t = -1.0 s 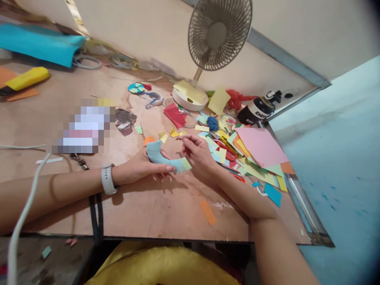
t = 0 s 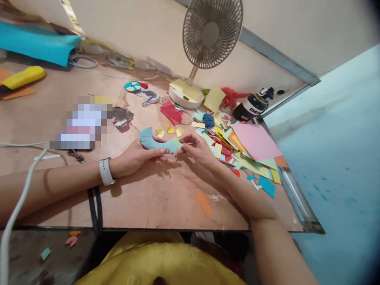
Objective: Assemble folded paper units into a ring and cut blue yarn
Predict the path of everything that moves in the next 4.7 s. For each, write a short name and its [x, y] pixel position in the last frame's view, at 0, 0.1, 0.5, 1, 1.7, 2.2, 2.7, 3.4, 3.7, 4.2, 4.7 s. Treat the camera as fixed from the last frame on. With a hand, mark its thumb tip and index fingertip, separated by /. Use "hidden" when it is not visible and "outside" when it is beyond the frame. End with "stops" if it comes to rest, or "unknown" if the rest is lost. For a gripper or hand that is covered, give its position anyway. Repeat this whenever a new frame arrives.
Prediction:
curved blue paper ring segment: [154, 145] [156, 145] [154, 142] [165, 134] [167, 132] [161, 141] [143, 137] [144, 140] stops
light green folded paper unit: [178, 143] [178, 146] [178, 147] [173, 150] [175, 149] [171, 163] [180, 146] [181, 147] stops
left hand: [170, 150]/[168, 144] [171, 152]/[167, 148] [168, 150]/[163, 152] [168, 150]/[164, 142] [167, 147]/[163, 141] [171, 155]/[167, 161] [167, 146]/[168, 147] [167, 150]/[166, 149] stops
right hand: [177, 144]/[182, 141] [178, 147]/[181, 143] [179, 148]/[177, 147] [176, 153]/[172, 150] [180, 146]/[181, 148] [174, 160]/[174, 162] [182, 147]/[181, 145] stops

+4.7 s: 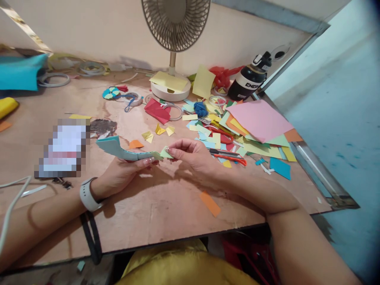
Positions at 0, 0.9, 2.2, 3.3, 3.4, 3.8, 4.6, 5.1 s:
right hand: [166, 151]/[168, 152] [168, 152]/[167, 153] [166, 156]/[165, 156] [169, 163]/[165, 161] [169, 162]/[165, 160] [169, 159]/[164, 157] [169, 161]/[163, 160] [168, 160]/[162, 160]

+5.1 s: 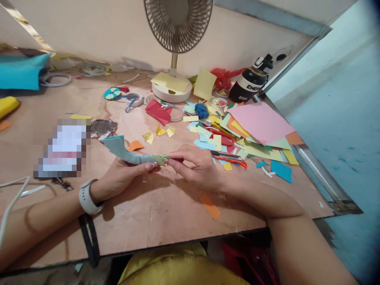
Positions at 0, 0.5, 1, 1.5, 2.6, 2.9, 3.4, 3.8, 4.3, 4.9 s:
curved blue paper ring segment: [128, 157] [132, 157] [134, 159] [135, 162] [142, 170] [137, 163] [138, 165] [131, 158] [129, 152] [125, 152]
light green folded paper unit: [161, 160] [161, 158] [161, 162] [163, 169] [169, 178] [165, 167] [166, 172] [162, 160] [156, 159] [155, 157]
pale yellow folded paper unit: [170, 132] [170, 132] [170, 132] [170, 132] [167, 134] [159, 147] [160, 156] [162, 144] [168, 149] [163, 149]
left hand: [155, 164]/[157, 162] [151, 153]/[155, 161] [154, 156]/[155, 160] [157, 161]/[154, 169] [162, 181]/[163, 179] [160, 170]/[160, 171] [158, 170]/[163, 167] [155, 159]/[159, 158] [150, 155]/[150, 157] [146, 155]/[151, 153]
right hand: [168, 162]/[162, 162] [164, 157]/[161, 155] [160, 164]/[161, 155] [157, 180]/[153, 160] [164, 136]/[164, 133] [159, 144]/[160, 142] [162, 159]/[154, 157] [163, 146]/[158, 146] [163, 154]/[164, 154] [165, 153]/[155, 152]

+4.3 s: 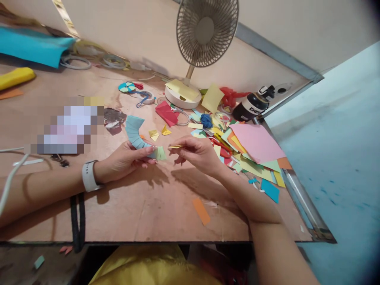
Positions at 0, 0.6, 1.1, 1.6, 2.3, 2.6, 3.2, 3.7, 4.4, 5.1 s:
curved blue paper ring segment: [137, 142] [134, 141] [131, 143] stops
pale yellow folded paper unit: [176, 146] [170, 145] [170, 148] [164, 151] [163, 152] [163, 153] stops
right hand: [171, 150]/[169, 151] [171, 150]/[161, 147] [174, 155]/[164, 145] [173, 160]/[161, 150] [173, 162]/[162, 150] [173, 163]/[160, 154] [172, 162]/[163, 157] stops

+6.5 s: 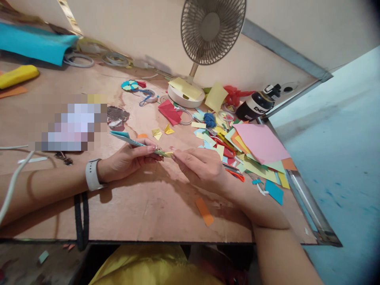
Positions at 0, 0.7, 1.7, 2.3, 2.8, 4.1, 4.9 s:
curved blue paper ring segment: [133, 142] [138, 144] [139, 146] [140, 147] stops
bright yellow folded paper unit: [169, 130] [169, 130] [169, 130] [169, 130] [171, 136] [171, 138] [178, 150]
left hand: [157, 147]/[158, 150] [160, 149]/[162, 152] [166, 151]/[168, 153] [166, 156]/[165, 155] [164, 154]/[167, 153] [165, 153]/[169, 150] [163, 155]/[167, 152]
right hand: [178, 161]/[168, 155] [174, 156]/[165, 150] [170, 151]/[166, 147] [163, 120]/[171, 127] [171, 140]/[178, 143] [173, 141]/[167, 137] [180, 155]/[175, 149]

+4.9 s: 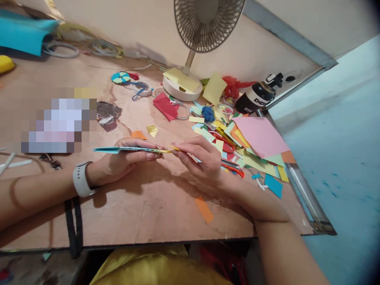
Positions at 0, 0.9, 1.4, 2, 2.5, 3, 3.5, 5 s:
bright yellow folded paper unit: [174, 149] [175, 150] [176, 148] [172, 151] [169, 155] [171, 151] stops
pale yellow folded paper unit: [152, 131] [152, 131] [152, 131] [152, 131] [152, 131] [152, 131] [152, 131] [168, 138]
left hand: [158, 154]/[163, 151] [159, 156]/[163, 153] [158, 156]/[163, 153] [159, 156]/[163, 153] [158, 155]/[161, 152] [160, 152]/[163, 153] [162, 150]/[164, 152] [162, 154]/[164, 142]
right hand: [177, 154]/[170, 148] [178, 154]/[173, 149] [178, 153]/[173, 149] [177, 157]/[172, 153] [176, 160]/[171, 156] [174, 157]/[167, 151] [170, 149]/[163, 147] [166, 131]/[171, 130]

